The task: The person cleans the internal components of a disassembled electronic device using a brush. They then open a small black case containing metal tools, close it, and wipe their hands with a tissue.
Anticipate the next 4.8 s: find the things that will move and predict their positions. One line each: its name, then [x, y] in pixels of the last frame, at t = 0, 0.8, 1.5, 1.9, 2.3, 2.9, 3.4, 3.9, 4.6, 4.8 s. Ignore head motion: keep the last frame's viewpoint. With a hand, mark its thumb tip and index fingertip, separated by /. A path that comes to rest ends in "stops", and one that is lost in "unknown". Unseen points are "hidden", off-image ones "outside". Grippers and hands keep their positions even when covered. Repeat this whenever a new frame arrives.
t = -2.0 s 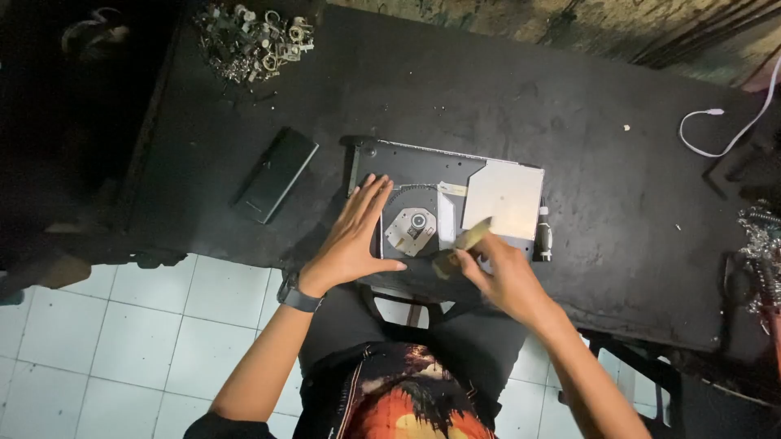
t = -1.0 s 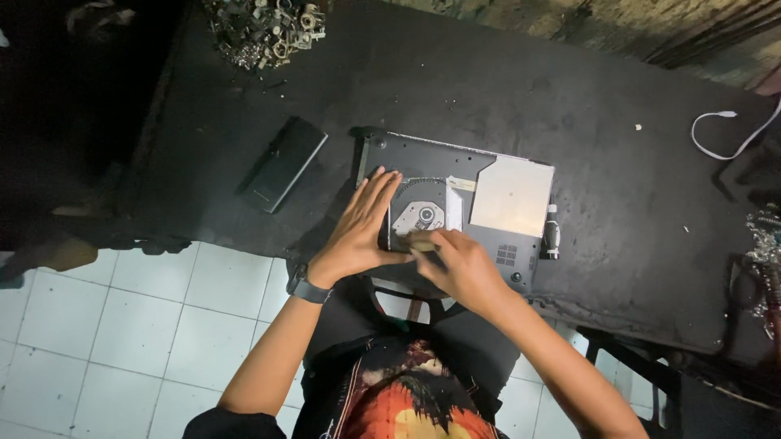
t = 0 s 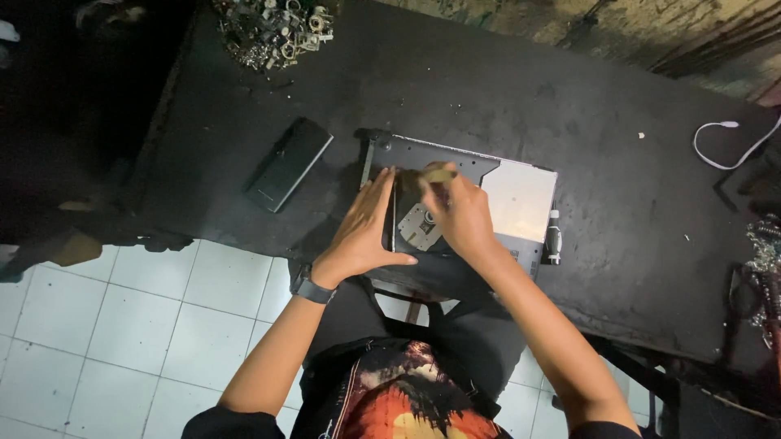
wooden-handled paintbrush: [430, 179] [424, 195] [433, 229] [460, 202] [447, 211] [446, 209] [442, 219] [457, 190] [470, 188] [420, 219]
right hand: [424, 183]/[431, 180] [411, 203]/[419, 193] [422, 241]/[432, 233] [453, 216]/[462, 204] [433, 228]/[442, 224] [437, 220]/[443, 211] [434, 237]/[443, 234] [448, 199]/[456, 196] [461, 195]/[472, 189] [413, 237]/[421, 236]

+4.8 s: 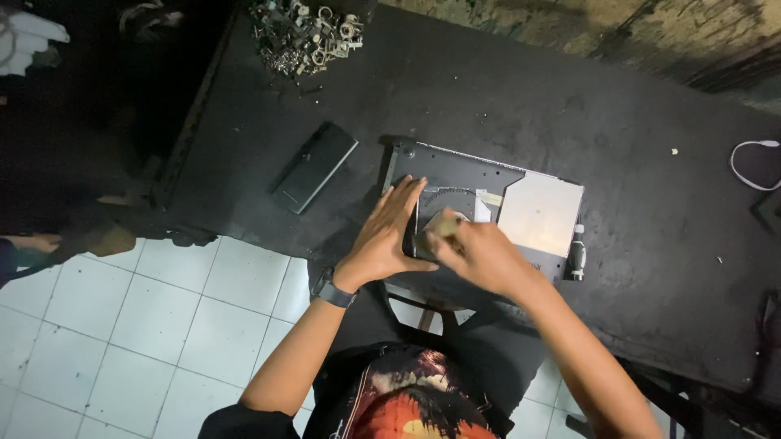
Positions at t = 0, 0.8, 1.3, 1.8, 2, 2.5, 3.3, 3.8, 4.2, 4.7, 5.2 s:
wooden-handled paintbrush: [442, 228] [442, 214] [436, 225] [469, 187] [519, 192] [515, 222] [473, 244] [454, 231] [469, 201] [484, 222] [503, 227]
right hand: [434, 246]/[442, 245] [429, 230]/[432, 226] [427, 243]/[437, 242] [451, 193]/[461, 185] [510, 193]/[518, 197] [506, 230]/[514, 221] [459, 250]/[460, 251] [437, 239]/[442, 245] [453, 207]/[459, 202] [470, 231]/[475, 218] [494, 234]/[497, 225]

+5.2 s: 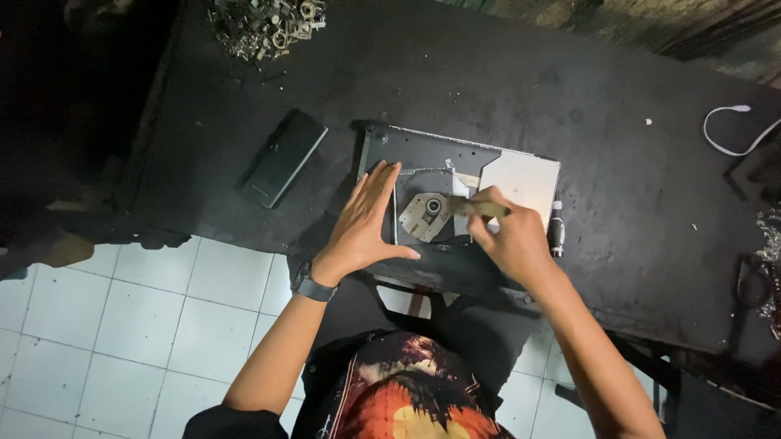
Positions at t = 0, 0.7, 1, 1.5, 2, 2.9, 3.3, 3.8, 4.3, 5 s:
wooden-handled paintbrush: [478, 209] [432, 226] [432, 217] [435, 186] [454, 171] [421, 195] [487, 183] [440, 231] [461, 199] [462, 205]
right hand: [470, 217]/[473, 207] [419, 238]/[423, 239] [421, 229]/[420, 229] [416, 200]/[429, 206] [443, 179]/[446, 178] [411, 201]/[416, 198] [478, 183]/[482, 183] [431, 246]/[433, 234] [454, 209]/[460, 203] [450, 217]/[457, 214]

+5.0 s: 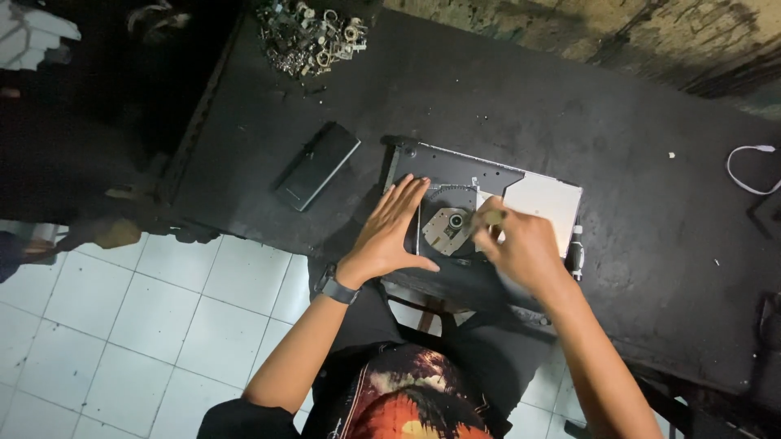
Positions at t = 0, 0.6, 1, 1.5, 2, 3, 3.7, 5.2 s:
wooden-handled paintbrush: [486, 219] [478, 218] [475, 225] [479, 224] [478, 215] [474, 212] [472, 233] [497, 247]
right hand: [473, 231]/[480, 228] [469, 228]/[473, 230] [459, 234]/[463, 231] [461, 231]/[469, 231] [463, 225]/[473, 221] [455, 221]/[467, 223] [458, 244]/[461, 244] [481, 245]/[480, 255]

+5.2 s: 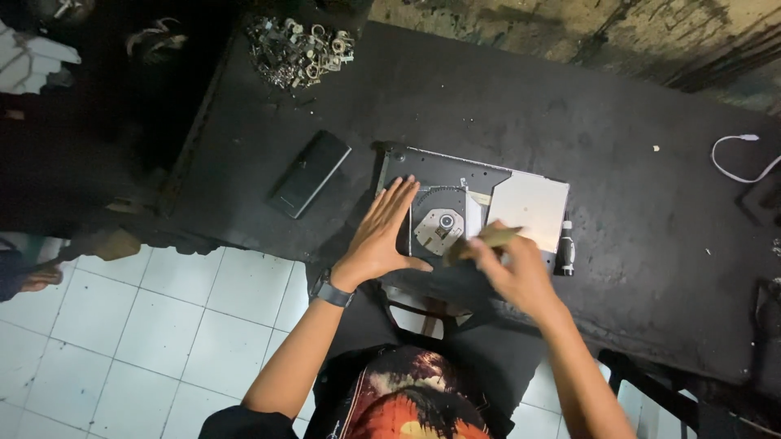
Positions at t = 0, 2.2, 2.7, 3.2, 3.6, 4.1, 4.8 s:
wooden-handled paintbrush: [483, 243] [607, 277] stops
dark grey tool case sleeve: [311, 174] [311, 174] [315, 166] [320, 175] [339, 230] [428, 271] [426, 282]
left hand: [432, 273]/[420, 184] [366, 264]/[373, 260] [330, 187]/[301, 156] [332, 196]/[302, 167] [348, 226]/[310, 183] [427, 243]/[406, 222] [432, 260]/[404, 225]
right hand: [468, 242]/[468, 252] [451, 318]/[459, 339] [504, 318]/[501, 317] [476, 319]/[468, 319] [465, 315]/[458, 308] [441, 322]/[457, 275] [437, 337]/[452, 292]

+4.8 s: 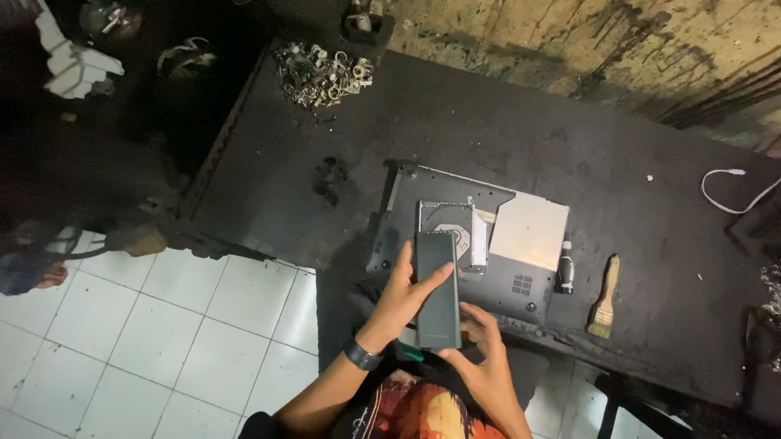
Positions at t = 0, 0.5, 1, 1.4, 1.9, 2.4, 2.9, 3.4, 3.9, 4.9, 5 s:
dark grey tool case sleeve: [437, 290] [405, 336] [433, 304] [422, 303] [454, 295] [451, 290] [450, 292] [441, 299] [435, 317] [438, 337] [439, 338]
screwdriver bit tray: hidden hidden [471, 260] [509, 231] [486, 245] [474, 238] [475, 235] [465, 243] [470, 268] [490, 298] [491, 300]
left hand: [446, 268]/[417, 237] [436, 345]/[448, 291] [465, 306]/[451, 255] [440, 299]/[434, 245] [461, 256]/[463, 266] [454, 250]/[457, 268] [457, 249]/[463, 263] [446, 256]/[452, 268] [451, 277]/[459, 286] [473, 305]/[482, 312] [474, 305]/[484, 312]
right hand: [446, 345]/[460, 302] [457, 305]/[446, 317] [502, 246]/[481, 243] [554, 205]/[540, 206] [512, 198]/[493, 203] [490, 278]/[496, 264] [479, 284]/[480, 265] [538, 256]/[530, 270] [508, 250]/[504, 253] [536, 270]/[472, 268] [535, 273]/[473, 270]

